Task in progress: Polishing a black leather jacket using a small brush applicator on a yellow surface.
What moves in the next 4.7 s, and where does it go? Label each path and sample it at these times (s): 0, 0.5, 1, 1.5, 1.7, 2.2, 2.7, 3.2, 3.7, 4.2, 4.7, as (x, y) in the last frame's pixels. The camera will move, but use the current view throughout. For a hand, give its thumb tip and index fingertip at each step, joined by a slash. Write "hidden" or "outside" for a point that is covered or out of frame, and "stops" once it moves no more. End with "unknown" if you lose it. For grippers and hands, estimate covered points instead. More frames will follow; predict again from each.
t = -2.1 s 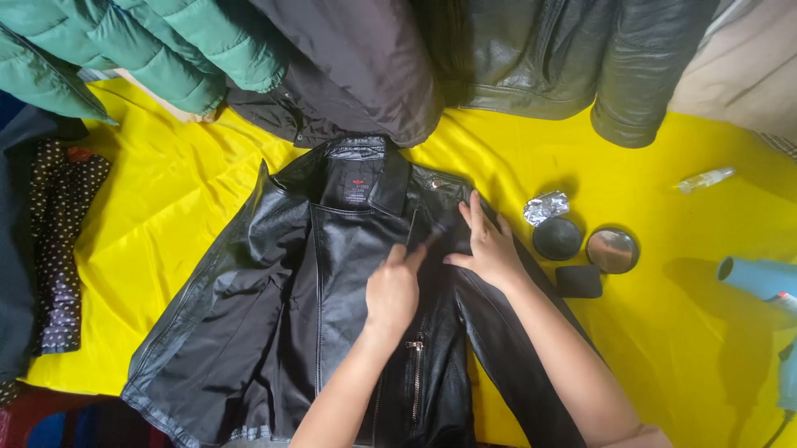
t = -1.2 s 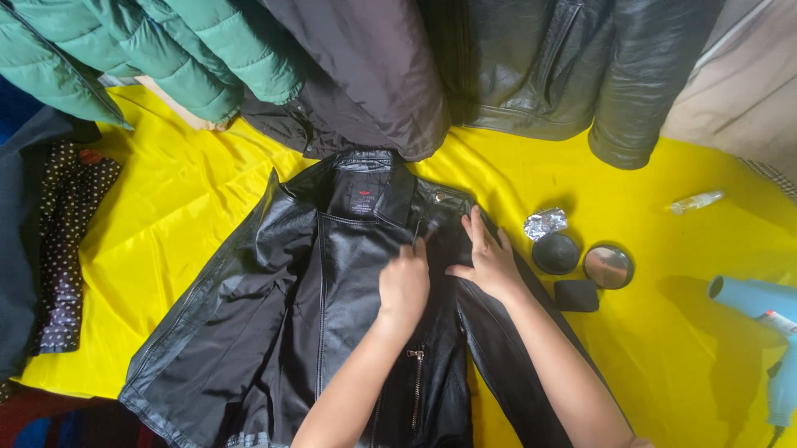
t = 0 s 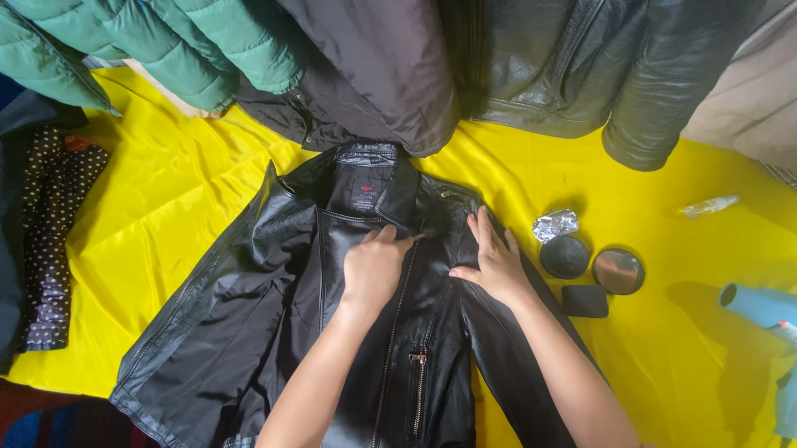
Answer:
small wooden-handled brush applicator: (412, 239) (413, 293) (411, 301) (409, 302) (423, 278) (399, 302) (431, 269) (425, 272) (417, 292) (411, 297) (395, 292)
left hand: (401, 251)/(414, 246) (383, 305)/(405, 299) (387, 313)/(405, 308) (381, 316)/(407, 307) (399, 291)/(419, 281) (371, 329)/(393, 299) (419, 297)/(426, 272) (410, 304)/(419, 276) (396, 319)/(403, 294) (395, 323)/(401, 299) (383, 320)/(391, 300)
right hand: (448, 270)/(478, 207) (450, 270)/(479, 210) (449, 287)/(475, 213) (448, 290)/(474, 213) (449, 288)/(472, 212) (450, 286)/(471, 212) (451, 288)/(473, 213) (450, 288)/(474, 213) (455, 277)/(456, 268) (478, 266)/(456, 230) (531, 240)/(464, 244)

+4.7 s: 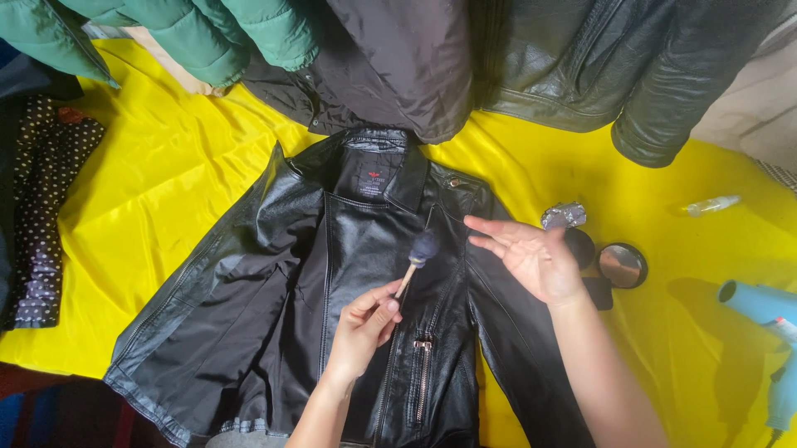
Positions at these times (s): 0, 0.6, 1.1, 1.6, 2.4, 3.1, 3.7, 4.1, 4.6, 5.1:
small wooden-handled brush applicator: (407, 276) (417, 265) (434, 236) (443, 262) (356, 191) (438, 231) (436, 274) (440, 238) (420, 258) (418, 264)
left hand: (395, 304)/(403, 285) (398, 292)/(408, 268) (424, 261)/(434, 240) (441, 279)/(438, 271) (350, 214)/(354, 194) (419, 254)/(434, 235) (421, 291)/(436, 277) (429, 262)/(438, 241) (404, 284)/(417, 264) (403, 290)/(416, 271)
right hand: (556, 225)/(485, 228) (466, 264)/(476, 216) (464, 271)/(476, 218) stops

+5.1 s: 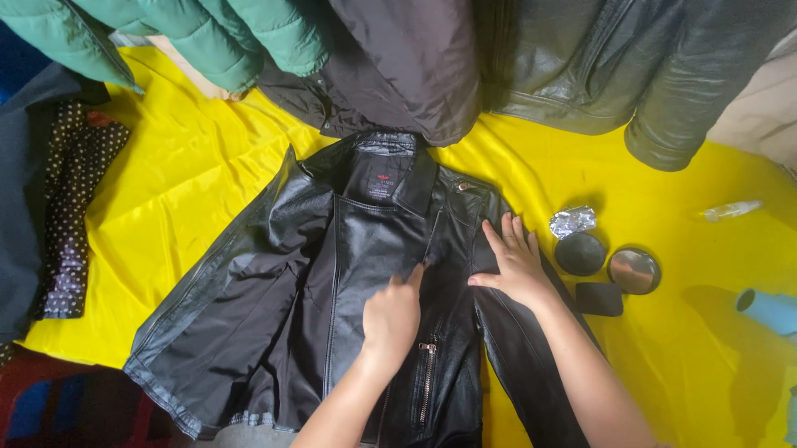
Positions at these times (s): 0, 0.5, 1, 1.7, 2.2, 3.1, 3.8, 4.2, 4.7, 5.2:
small wooden-handled brush applicator: (422, 265) (442, 291) (422, 231) (412, 352) (411, 280) (398, 336) (409, 302) (429, 325) (444, 331) (451, 301)
left hand: (407, 291)/(420, 272) (425, 322)/(442, 290) (404, 260)/(418, 231) (383, 387)/(407, 350) (390, 313)/(405, 286) (372, 377)/(389, 338) (388, 323)/(408, 306) (403, 328)/(425, 326) (426, 335)/(440, 338) (424, 312)/(445, 296)
right hand: (468, 279)/(484, 223) (471, 278)/(486, 220) (471, 279)/(490, 223) (467, 265)/(483, 224) (464, 268)/(476, 230) (442, 312)/(437, 243) (458, 314)/(463, 243) (482, 320)/(478, 256) (516, 328)/(493, 269) (507, 373)/(535, 318)

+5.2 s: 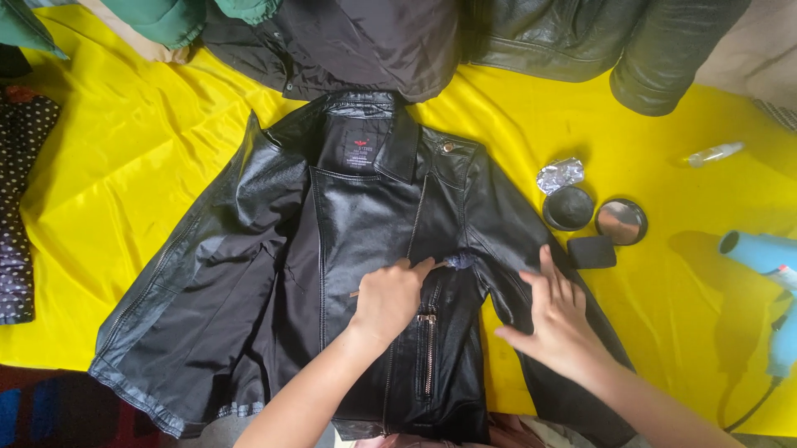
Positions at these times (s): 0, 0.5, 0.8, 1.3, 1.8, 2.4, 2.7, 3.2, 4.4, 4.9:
small wooden-handled brush applicator: (437, 265) (483, 381) (469, 385) (338, 246) (346, 199) (350, 200) (359, 313) (298, 351) (285, 270) (398, 331)
black leather biker jacket: (356, 269) (361, 267) (359, 268) (355, 259) (358, 253) (358, 256) (359, 275) (360, 271) (343, 276) (348, 268)
left hand: (410, 279)/(431, 260) (479, 422)/(472, 371) (433, 400)/(450, 378) (326, 267)/(338, 259) (333, 225)/(339, 215) (331, 228)/(338, 213) (347, 335)/(369, 311) (300, 373)/(302, 344) (303, 290)/(282, 312) (356, 355)/(391, 330)
right hand: (498, 332)/(524, 275) (571, 295)/(566, 293) (576, 279)/(570, 283) (549, 301)/(568, 302) (546, 292)/(542, 290) (554, 277)/(541, 271) (597, 341)/(569, 313) (640, 432)/(657, 411) (462, 369)/(487, 394) (473, 362)/(491, 332)

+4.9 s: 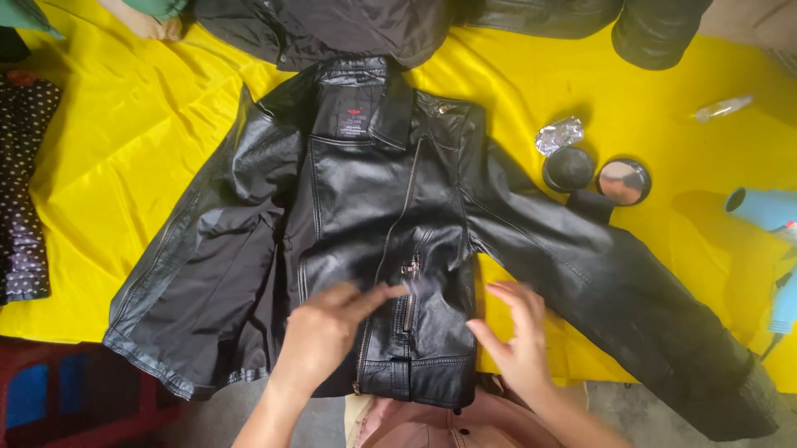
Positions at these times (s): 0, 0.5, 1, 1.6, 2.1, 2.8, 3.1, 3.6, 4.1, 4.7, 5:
small wooden-handled brush applicator: (396, 291) (404, 304) (404, 259) (289, 290) (301, 271) (417, 178) (410, 155) (402, 187) (433, 156) (438, 128) (409, 120)
left hand: (355, 314)/(388, 289) (361, 306)/(407, 300) (362, 279)/(394, 258) (296, 316)/(283, 296) (301, 310)/(297, 274) (406, 194)/(416, 181) (403, 173)/(405, 162) (381, 202)/(398, 193) (422, 171)/(432, 160) (431, 147)/(435, 140) (401, 130)/(410, 126)
right hand: (471, 321)/(489, 291) (447, 338)/(463, 273) (447, 341)/(463, 276) (498, 268)/(489, 250) (488, 246)/(489, 242) (446, 195)/(456, 135) (445, 189)/(469, 102) (447, 188)/(466, 106) (449, 190)/(466, 111) (447, 191)/(479, 103) (446, 190)/(481, 101)

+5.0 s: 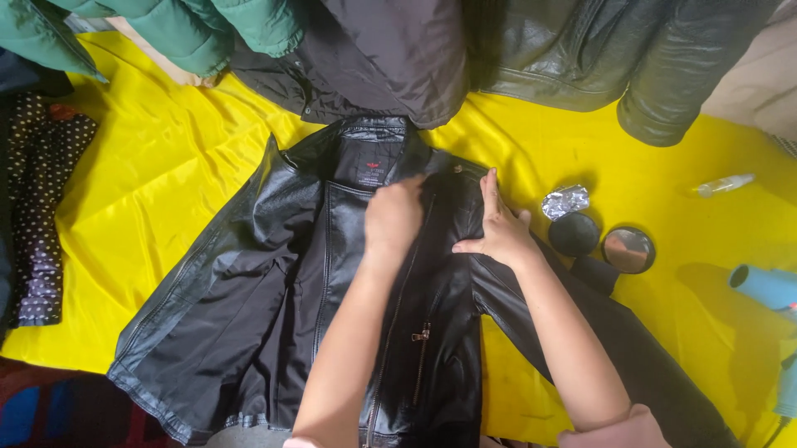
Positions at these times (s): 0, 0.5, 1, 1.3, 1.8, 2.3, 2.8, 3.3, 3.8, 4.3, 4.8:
small wooden-handled brush applicator: (422, 180) (457, 189) (427, 192) (432, 197) (423, 213) (427, 289) (420, 298) (419, 214) (447, 245) (557, 237) (556, 234)
left hand: (414, 190)/(422, 185) (455, 217)/(455, 193) (412, 213)/(429, 197) (421, 217)/(431, 201) (415, 239)/(420, 215) (409, 310)/(424, 292) (401, 313)/(417, 301) (409, 226)/(414, 216) (415, 261)/(441, 245) (553, 241)/(554, 245) (528, 236)/(544, 236)
right hand: (454, 249)/(492, 169) (468, 245)/(492, 166) (455, 247)/(491, 166) (456, 248)/(493, 167) (455, 251)/(490, 169) (467, 220)/(487, 169) (475, 217)/(487, 170) (474, 217)/(488, 170) (525, 194)/(525, 175) (591, 259)/(630, 191) (602, 255)/(643, 192)

